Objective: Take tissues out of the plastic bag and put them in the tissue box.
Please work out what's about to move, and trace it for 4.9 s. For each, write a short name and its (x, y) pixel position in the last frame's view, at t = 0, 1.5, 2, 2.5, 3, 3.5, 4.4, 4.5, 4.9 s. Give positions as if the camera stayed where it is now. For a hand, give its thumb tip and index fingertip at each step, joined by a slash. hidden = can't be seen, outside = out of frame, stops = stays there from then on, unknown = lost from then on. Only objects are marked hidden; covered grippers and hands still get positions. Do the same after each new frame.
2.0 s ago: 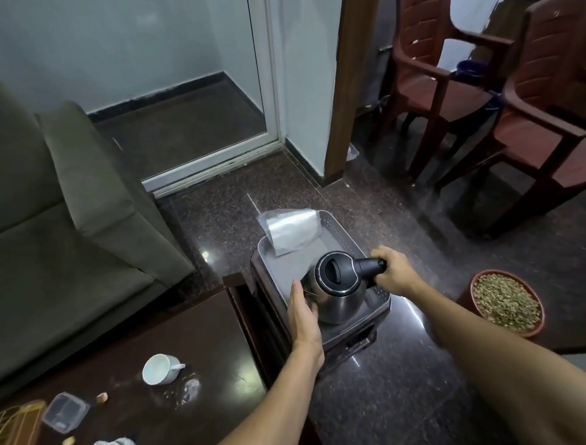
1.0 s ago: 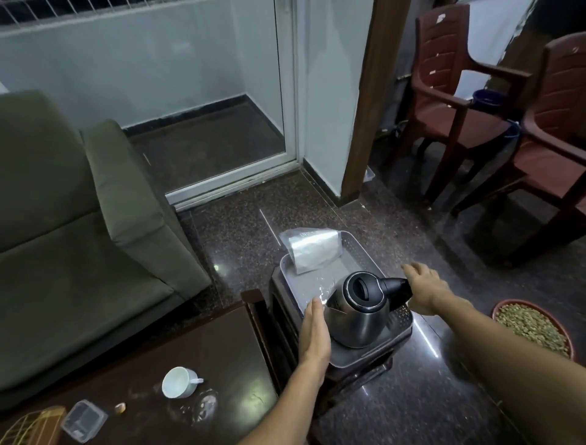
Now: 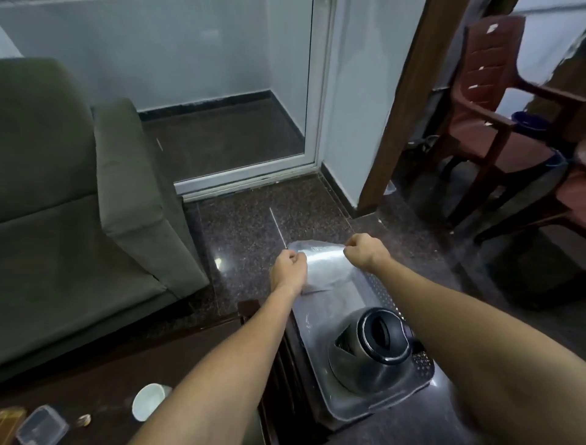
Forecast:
clear zip bag with blue seal: (322, 265) (281, 234) (52, 257) hidden hidden hidden hidden hidden hidden
stack of white tissues: (324, 267) (283, 242) (60, 275) hidden hidden hidden hidden hidden hidden
left hand: (300, 253)/(301, 253) (252, 242)/(248, 248) outside unknown
right hand: (351, 251)/(347, 249) (307, 239)/(318, 237) (84, 273)/(102, 267) unknown

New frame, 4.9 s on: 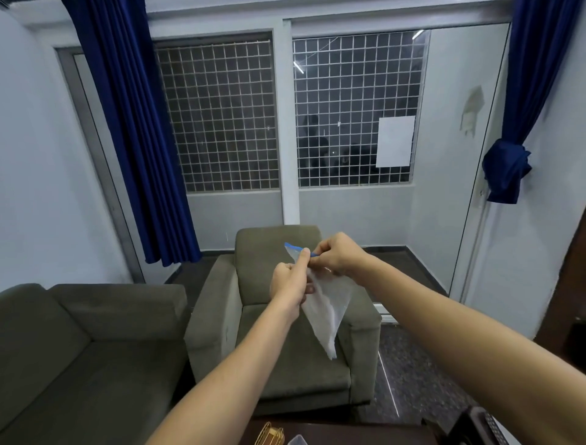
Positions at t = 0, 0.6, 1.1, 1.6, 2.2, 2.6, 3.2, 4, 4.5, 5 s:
clear zip bag with blue seal: (324, 299) (327, 309) (326, 322) (329, 326) (328, 332) (325, 308) (332, 334) outside outside outside
stack of white tissues: (321, 307) (324, 315) (323, 328) (323, 332) (322, 335) (311, 307) (339, 331) outside outside (379, 441)
left hand: (306, 249)/(307, 273) (297, 277)/(299, 290) (308, 277)/(307, 290) (335, 277)/(329, 291) (328, 287)/(322, 302) (272, 276)/(273, 279) (288, 327)/(293, 332) outside outside (358, 441)/outside
right hand: (305, 262)/(316, 267) (364, 272)/(355, 266) (327, 293)/(334, 294) (332, 297)/(337, 307) (323, 303)/(324, 306) (326, 299)/(318, 296) (359, 326)/(356, 323) outside outside (389, 439)/(387, 434)

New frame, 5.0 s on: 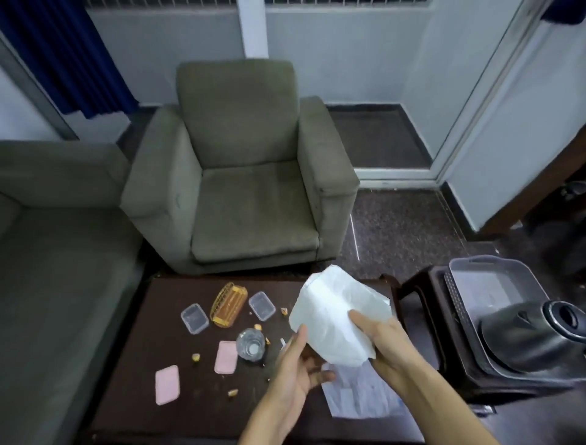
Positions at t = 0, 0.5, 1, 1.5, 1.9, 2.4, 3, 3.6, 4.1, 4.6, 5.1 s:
stack of white tissues: (337, 314) (193, 276) (163, 229) (173, 227) (162, 213) (147, 206) (171, 187) (201, 247) (215, 287) (229, 289) (226, 301)
left hand: (310, 323)/(324, 328) (140, 269)/(154, 266) (102, 223)/(123, 226) (110, 209)/(114, 201) (96, 173)/(113, 191) (100, 175)/(88, 168) (149, 166)/(131, 196) (171, 239)/(175, 225) (190, 263)/(195, 257) (213, 297)/(217, 300) (210, 291)/(216, 283)
right hand: (348, 314)/(347, 305) (227, 281)/(226, 274) (217, 233)/(201, 235) (238, 213)/(212, 210) (224, 216)/(203, 198) (191, 253)/(175, 175) (204, 202)/(187, 192) (217, 262)/(221, 275) (213, 302)/(213, 311) (224, 303)/(221, 310) (226, 320)/(227, 321)

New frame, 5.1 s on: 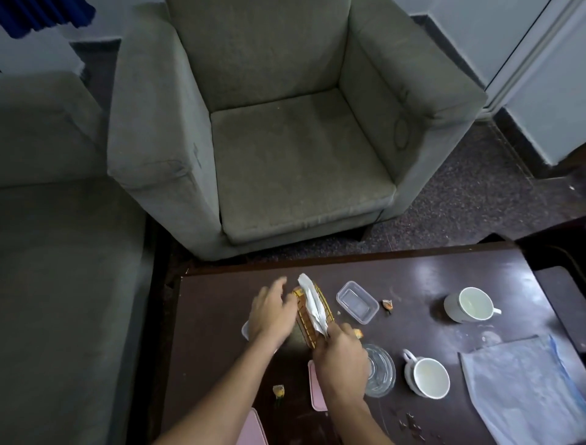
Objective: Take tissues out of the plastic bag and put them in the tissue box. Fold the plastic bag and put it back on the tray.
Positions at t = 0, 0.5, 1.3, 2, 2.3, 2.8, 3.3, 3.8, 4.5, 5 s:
clear zip bag with blue seal: (522, 390) (522, 390) (522, 390) (522, 390) (522, 390) (534, 398) (542, 396) outside hidden hidden
stack of white tissues: (313, 305) (312, 306) (314, 304) (325, 314) (325, 314) (325, 314) (325, 314) (325, 314) hidden hidden
left hand: (287, 294)/(287, 278) (298, 287)/(311, 280) (299, 286)/(308, 275) (435, 316)/(437, 304) (557, 359)/(556, 351) (548, 367)/(542, 358) (544, 368)/(536, 351) outside unknown
right hand: (325, 338)/(326, 338) (321, 328)/(323, 333) (325, 333)/(330, 327) (447, 338)/(443, 349) outside/(568, 388) outside outside outside unknown

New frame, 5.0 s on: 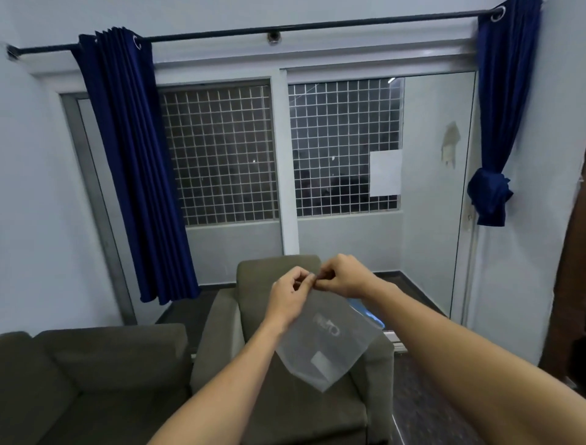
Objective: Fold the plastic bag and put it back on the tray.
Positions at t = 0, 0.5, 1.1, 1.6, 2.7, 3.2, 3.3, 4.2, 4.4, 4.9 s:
clear zip bag with blue seal: (328, 338) (321, 325) (340, 331) (352, 319) (364, 336) (403, 348) (419, 354) (564, 433) (558, 436) (548, 433)
left hand: (313, 277)/(314, 283) (292, 270)/(291, 283) (304, 302)/(297, 297) (323, 312)/(322, 308) (316, 315)/(330, 318) (372, 337)/(373, 326) (390, 343)/(390, 323) (540, 421)/(538, 416) (535, 427)/(533, 421) (531, 430)/(521, 417)
right hand: (313, 285)/(321, 289) (358, 291)/(358, 296) (362, 288)/(364, 288) (385, 321)/(377, 313) (408, 323)/(393, 321) (448, 342)/(442, 328) (463, 345)/(455, 331) outside outside/(581, 424) (573, 429)/(561, 411)

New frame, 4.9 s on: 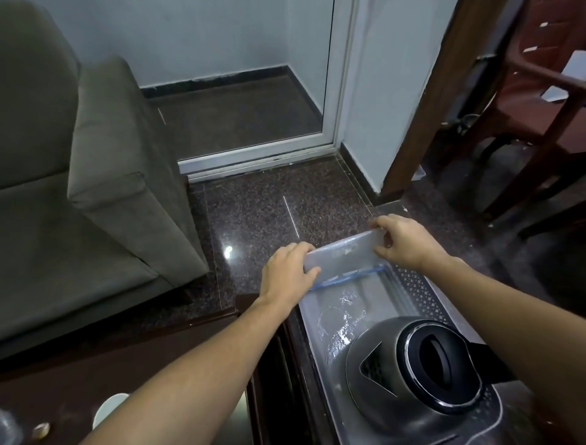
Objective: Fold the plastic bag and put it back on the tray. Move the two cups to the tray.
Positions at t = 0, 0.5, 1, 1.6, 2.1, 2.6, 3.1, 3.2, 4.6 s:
white cup: (110, 410) (110, 410) (110, 410) (110, 410) (110, 410) (110, 410) (110, 421) (99, 427) (377, 275)
left hand: (317, 266)/(312, 249) (325, 267)/(310, 231) (328, 276)/(301, 221) (162, 314)/(137, 278) outside outside/(63, 433) outside/(100, 407) outside/(97, 406) (363, 291)/(354, 266)
right hand: (377, 250)/(372, 229) (380, 263)/(372, 217) (377, 271)/(371, 202) (226, 279)/(245, 228) outside outside/(124, 415) (87, 437)/(125, 405) outside/(118, 412) (369, 287)/(382, 259)

